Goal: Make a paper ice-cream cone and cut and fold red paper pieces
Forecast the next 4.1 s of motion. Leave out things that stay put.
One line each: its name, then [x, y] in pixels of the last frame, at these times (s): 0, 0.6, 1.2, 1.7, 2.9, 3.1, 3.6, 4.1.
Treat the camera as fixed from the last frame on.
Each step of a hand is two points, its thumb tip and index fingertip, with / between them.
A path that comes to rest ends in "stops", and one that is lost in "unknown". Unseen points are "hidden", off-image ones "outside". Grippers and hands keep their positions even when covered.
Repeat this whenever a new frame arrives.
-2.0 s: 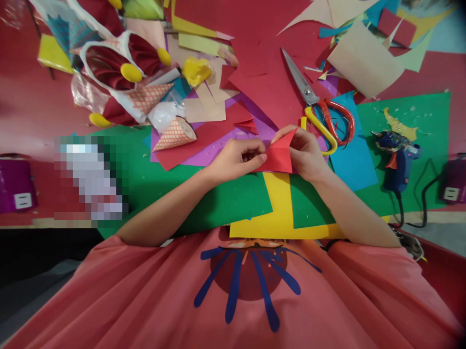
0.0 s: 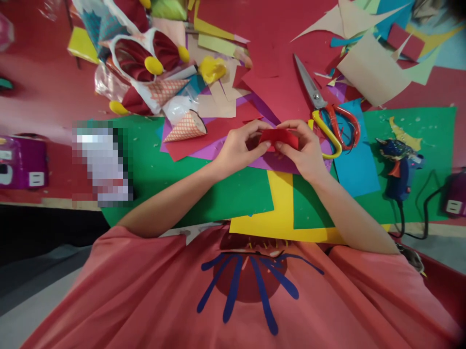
small folded red paper: [278, 139] [273, 141] [280, 144] [291, 143] [285, 147] stops
left hand: [268, 143]/[273, 135] [264, 148]/[273, 140] [269, 151]/[273, 137] [283, 148]/[288, 132] [269, 151]/[286, 150] [271, 155]/[282, 141] [277, 144]/[279, 140] [272, 145]/[273, 147]
right hand: [272, 143]/[278, 130] [273, 143]/[275, 134] [276, 142]/[279, 137] [289, 136]/[290, 134] [286, 136]/[280, 136] [284, 137]/[280, 137] stops

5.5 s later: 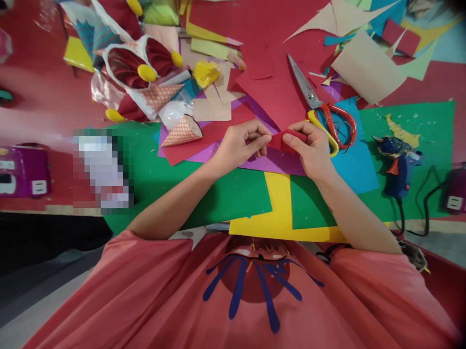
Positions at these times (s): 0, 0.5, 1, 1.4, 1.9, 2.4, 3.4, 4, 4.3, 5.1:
small folded red paper: [285, 142] [281, 138] [282, 146] [283, 147] [283, 148] [282, 147] [283, 148] [284, 149] [278, 136] [279, 137]
left hand: [277, 136]/[267, 142] [274, 137]/[266, 140] [277, 144]/[276, 145] [276, 147]/[277, 146] [274, 146]/[274, 144] [273, 147]/[275, 144] [271, 148]/[282, 146] [274, 152]/[275, 150] [269, 135]/[268, 134] [273, 138]/[266, 139]
right hand: [282, 135]/[283, 136] [284, 134]/[282, 130] [284, 139]/[278, 136] [284, 141]/[277, 135] [282, 142]/[277, 134] [283, 144]/[278, 134] [278, 144]/[280, 131] [284, 133]/[285, 132] [287, 138]/[288, 120] [279, 139]/[285, 138]

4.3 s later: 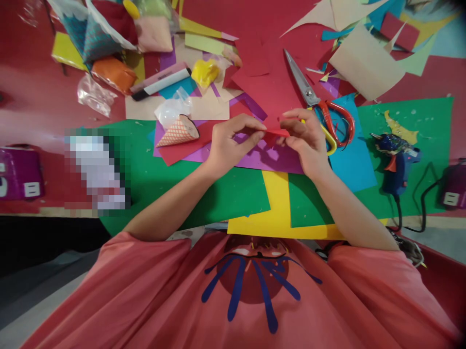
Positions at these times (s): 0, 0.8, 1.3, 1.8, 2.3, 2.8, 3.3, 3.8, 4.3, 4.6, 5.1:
small folded red paper: [275, 134] [276, 135] [278, 133] [275, 142] [272, 153] [272, 138] [274, 141] [276, 133] [276, 134] [272, 139] [274, 138]
left hand: [265, 134]/[265, 132] [270, 137]/[263, 138] [271, 140]/[264, 135] [273, 137]/[264, 149] [274, 145]/[264, 154] [277, 137]/[259, 150] [278, 141]/[264, 149] [273, 135]/[274, 139] [272, 131]/[270, 143] [278, 141]/[268, 146] [269, 134]/[267, 138]
right hand: [284, 136]/[285, 118] [276, 137]/[282, 137] [274, 142]/[287, 118] [275, 139]/[279, 126] [278, 136]/[282, 147] [274, 140]/[279, 148] [269, 146]/[277, 150] [274, 143]/[275, 140] [275, 143]/[278, 148] [269, 150]/[274, 151] [283, 135]/[282, 141]

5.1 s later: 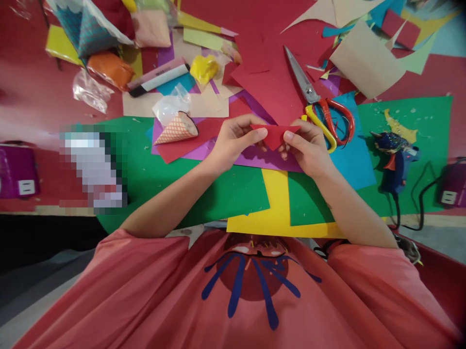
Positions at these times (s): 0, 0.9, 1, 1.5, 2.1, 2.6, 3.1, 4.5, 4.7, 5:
small folded red paper: [274, 136] [275, 131] [274, 133] [275, 127] [273, 148] [276, 147] [275, 148] [277, 137] [277, 134] [278, 133]
left hand: [269, 131]/[267, 135] [262, 118]/[269, 131] [263, 119]/[267, 130] [276, 133]/[265, 135] [269, 140]/[260, 152] [275, 139]/[262, 152] [276, 142]/[261, 152] [278, 135]/[262, 147] stops
right hand: [283, 133]/[282, 139] [290, 127]/[285, 135] [284, 132]/[282, 136] [269, 143]/[281, 148] [273, 142]/[279, 148] [286, 127]/[285, 137] [274, 139]/[280, 153] [273, 145]/[273, 146] [269, 144]/[276, 149] [273, 135]/[284, 147]

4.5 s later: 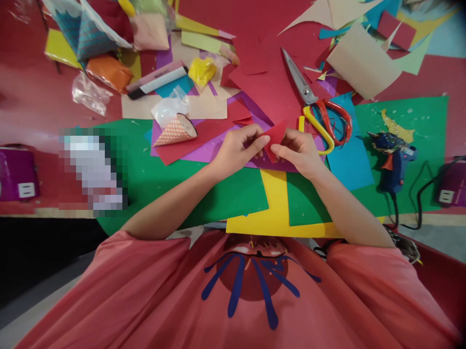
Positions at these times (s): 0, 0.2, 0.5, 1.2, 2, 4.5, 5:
small folded red paper: [275, 139] [275, 136] [276, 134] [266, 138] [259, 140] stops
scissors with red and yellow handles: [311, 101] [311, 101] [311, 101] [311, 101] [313, 88] hidden hidden
left hand: [275, 136]/[260, 149] [274, 136]/[260, 147] [274, 137]/[261, 146] [272, 131]/[255, 144] [265, 130]/[252, 143] stops
right hand: [271, 146]/[271, 147] [267, 146]/[274, 150] [270, 137]/[282, 148] [290, 123]/[287, 125] [309, 106]/[312, 92] unknown

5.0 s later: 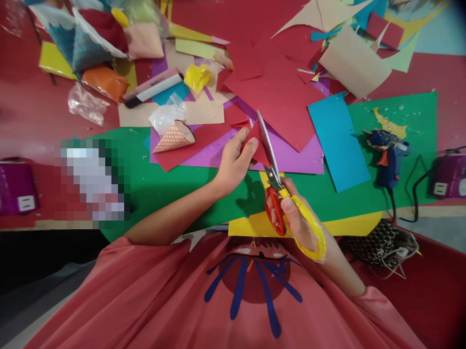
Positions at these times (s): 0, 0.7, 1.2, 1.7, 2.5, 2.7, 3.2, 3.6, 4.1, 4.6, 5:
small folded red paper: [258, 143] [258, 144] [258, 143] [252, 136] [257, 133] [263, 128] [266, 131] [267, 132] [267, 135] stops
scissors with red and yellow handles: hidden [278, 187] [295, 144] [312, 98] [294, 98] stops
left hand: [264, 134]/[250, 148] [264, 131]/[249, 147] [262, 130]/[248, 147] [255, 122]/[244, 142] [262, 129]/[251, 142] [259, 128]/[253, 136] [262, 132]/[254, 136] [259, 131]/[252, 135] [260, 132]/[251, 135] [268, 136]/[260, 139] [266, 138]/[258, 144]

